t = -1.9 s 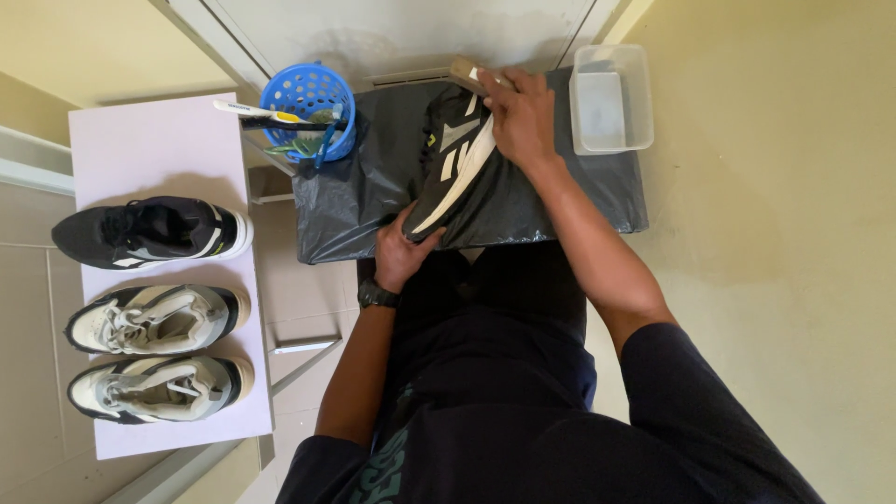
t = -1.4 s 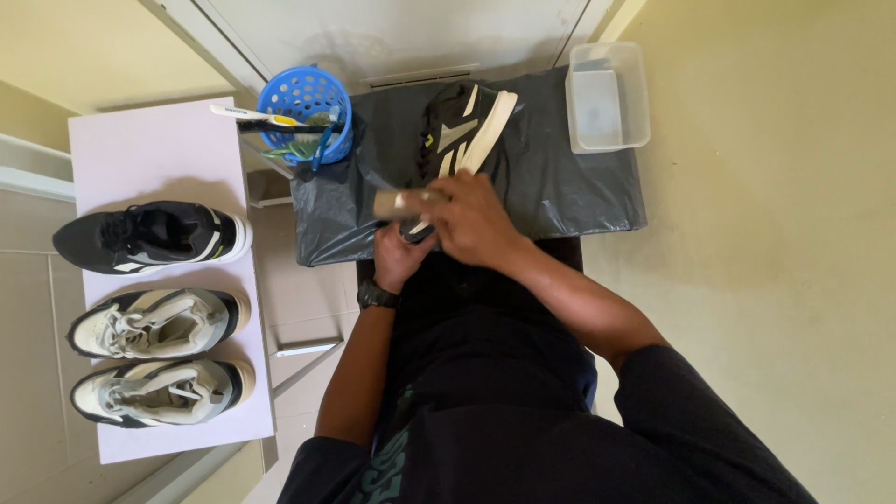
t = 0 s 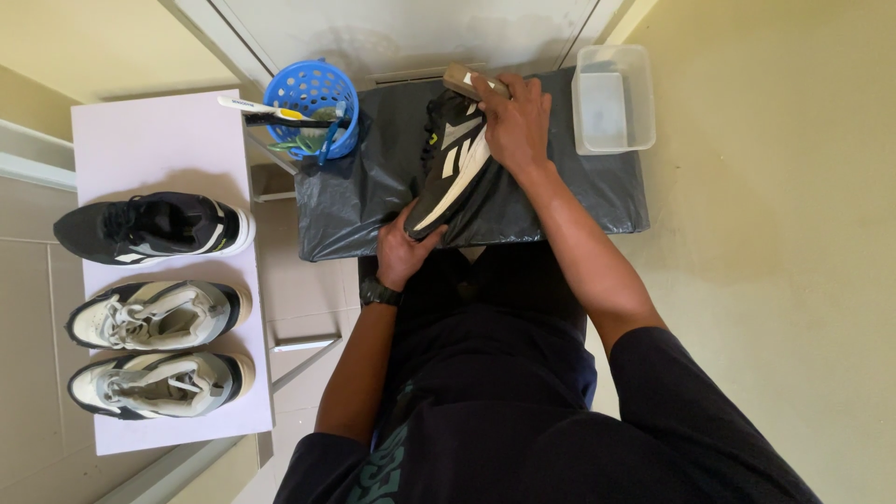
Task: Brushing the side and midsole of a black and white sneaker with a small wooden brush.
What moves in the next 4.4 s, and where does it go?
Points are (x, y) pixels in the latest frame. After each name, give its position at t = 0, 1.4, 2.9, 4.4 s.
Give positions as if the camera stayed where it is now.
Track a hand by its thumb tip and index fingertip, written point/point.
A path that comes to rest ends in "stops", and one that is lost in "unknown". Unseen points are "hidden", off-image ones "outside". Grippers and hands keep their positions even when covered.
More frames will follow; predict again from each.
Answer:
small wooden brush: (475, 84) (430, 182) (489, 67) (426, 184)
right hand: (490, 100)/(473, 79) (444, 196)/(432, 186) (502, 88)/(491, 63) (442, 198)/(436, 197)

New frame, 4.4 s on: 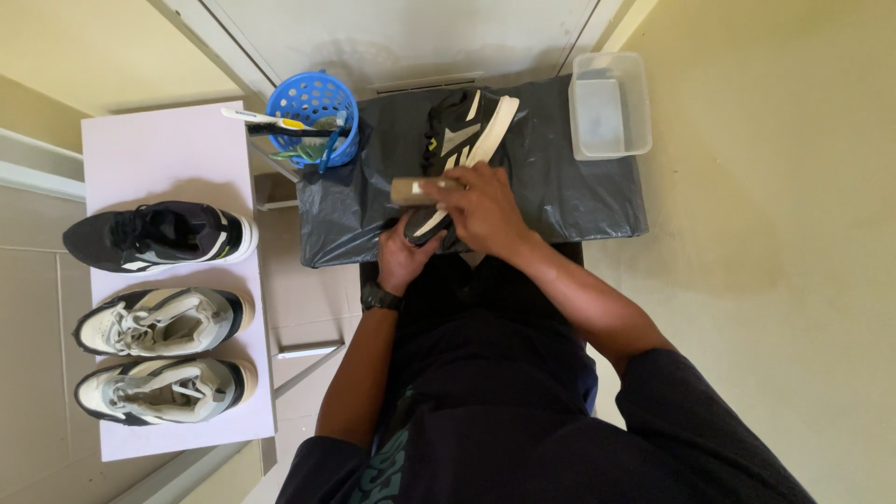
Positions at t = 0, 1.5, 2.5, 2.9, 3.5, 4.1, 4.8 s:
small wooden brush: (424, 190) (470, 90) (413, 220) (450, 144) (482, 86) (478, 89) (420, 216)
right hand: (440, 205)/(434, 204) (476, 105)/(467, 81) (428, 229)/(421, 227) (465, 163)/(455, 154) (497, 104)/(480, 82) (491, 108)/(481, 86) (431, 231)/(428, 224)

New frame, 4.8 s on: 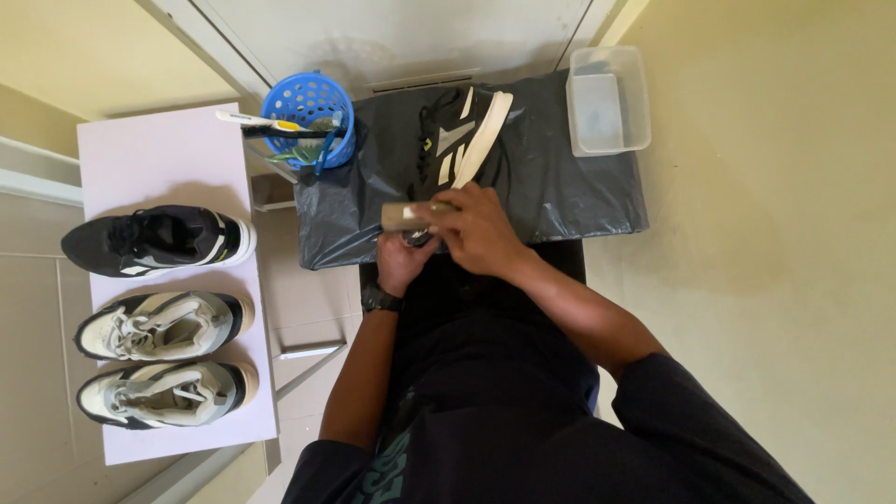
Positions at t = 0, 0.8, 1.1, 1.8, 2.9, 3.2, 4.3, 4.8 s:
small wooden brush: (417, 216) (480, 77) (482, 78) (482, 79) (427, 186) (465, 106) (476, 79) (464, 99)
left hand: (440, 231)/(421, 229) (443, 232)/(414, 205) (443, 232)/(417, 205) (442, 232)/(415, 204) (445, 229)/(424, 218) (443, 233)/(414, 206) (442, 233)/(405, 190) (444, 233)/(415, 189)
right hand: (429, 231)/(425, 224) (495, 98)/(482, 74) (494, 99)/(484, 74) (493, 100)/(485, 75) (440, 200)/(438, 201) (482, 121)/(462, 98) (490, 98)/(475, 73) (482, 117)/(464, 98)

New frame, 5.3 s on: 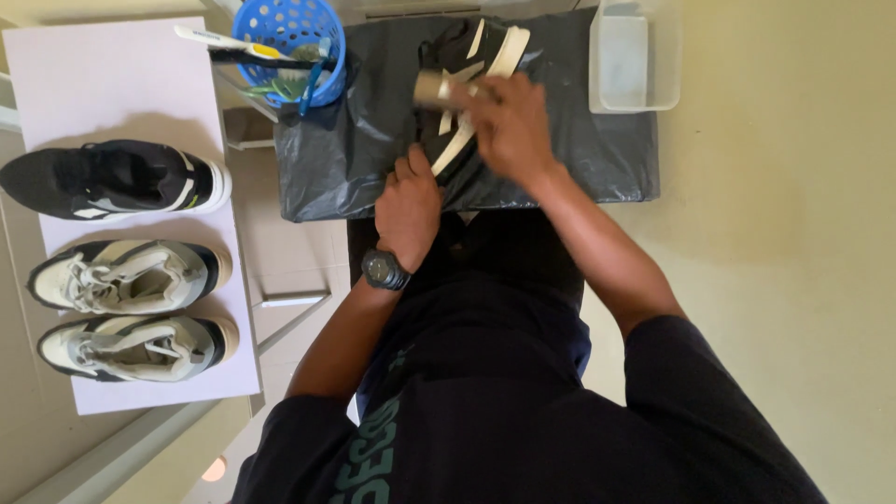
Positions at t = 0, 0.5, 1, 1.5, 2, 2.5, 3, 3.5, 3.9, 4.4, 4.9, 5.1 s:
small wooden brush: (449, 91) (498, 21) (501, 27) (481, 25) (426, 136) (487, 17) outside (481, 32) (439, 125) (493, 1) stops
black sneaker with white stripes and midsole: (452, 119) (456, 109) (455, 108) (455, 110) (460, 99) (458, 107) (459, 107) (457, 107) (461, 96) (459, 106) stops
right hand: (475, 105)/(449, 87) (520, 23)/outside (517, 28)/(508, 32) (510, 34)/(483, 8) (437, 149)/(425, 137) (506, 39)/(489, 7) (514, 21)/outside (496, 53)/(479, 26) (450, 135)/(436, 124) (512, 25)/outside stops

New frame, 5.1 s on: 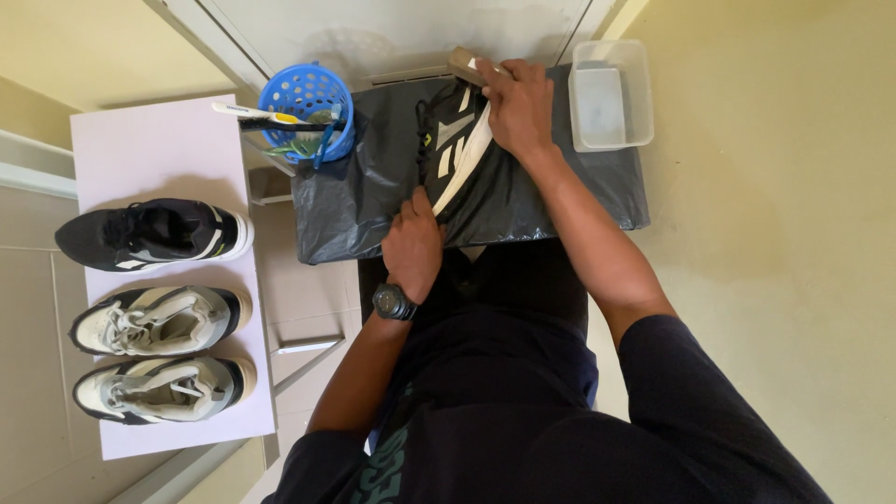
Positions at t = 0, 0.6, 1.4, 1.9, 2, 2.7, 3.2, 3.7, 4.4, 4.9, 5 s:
small wooden brush: (477, 69) (436, 167) (473, 67) (475, 68) (476, 69) (449, 127) (452, 118) (473, 64) (470, 84) (434, 165) (438, 150)
right hand: (493, 87)/(478, 63) (448, 175)/(433, 161) (491, 83)/(472, 61) (491, 84)/(473, 62) (490, 83)/(473, 62) (464, 142)/(459, 137) (464, 134)/(461, 127) (487, 77)/(471, 56) (484, 98)/(463, 77) (446, 178)/(433, 164) (451, 161)/(444, 150)

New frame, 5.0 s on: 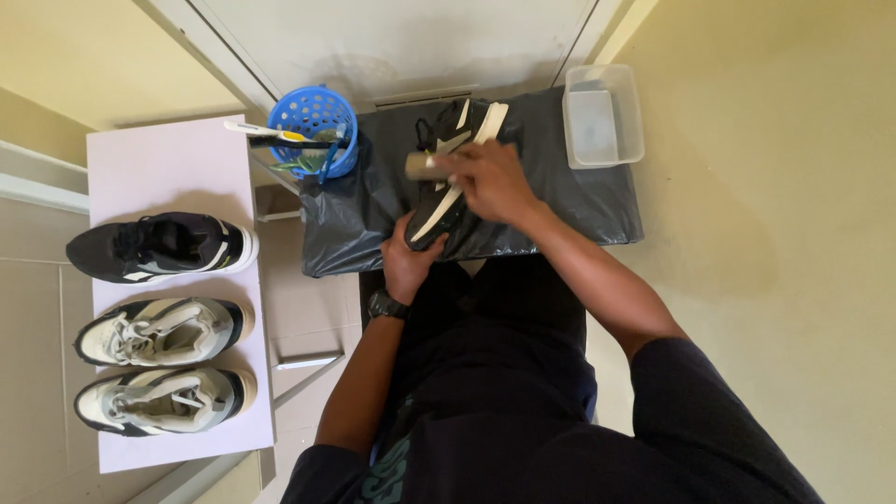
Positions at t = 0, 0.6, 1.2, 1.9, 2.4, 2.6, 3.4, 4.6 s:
small wooden brush: (437, 167) (457, 104) (458, 103) (424, 190) (474, 89) (475, 89) (450, 126) (470, 94)
black sneaker with white stripes and midsole: (445, 182) (448, 178) (448, 178) (451, 161) (451, 174) stops
right hand: (450, 177)/(443, 167) (472, 116)/(453, 97) (472, 114)/(455, 96) (438, 194)/(420, 178) (489, 100)/(473, 84) (488, 100)/(475, 81) (460, 135)/(450, 131) (487, 107)/(470, 87)

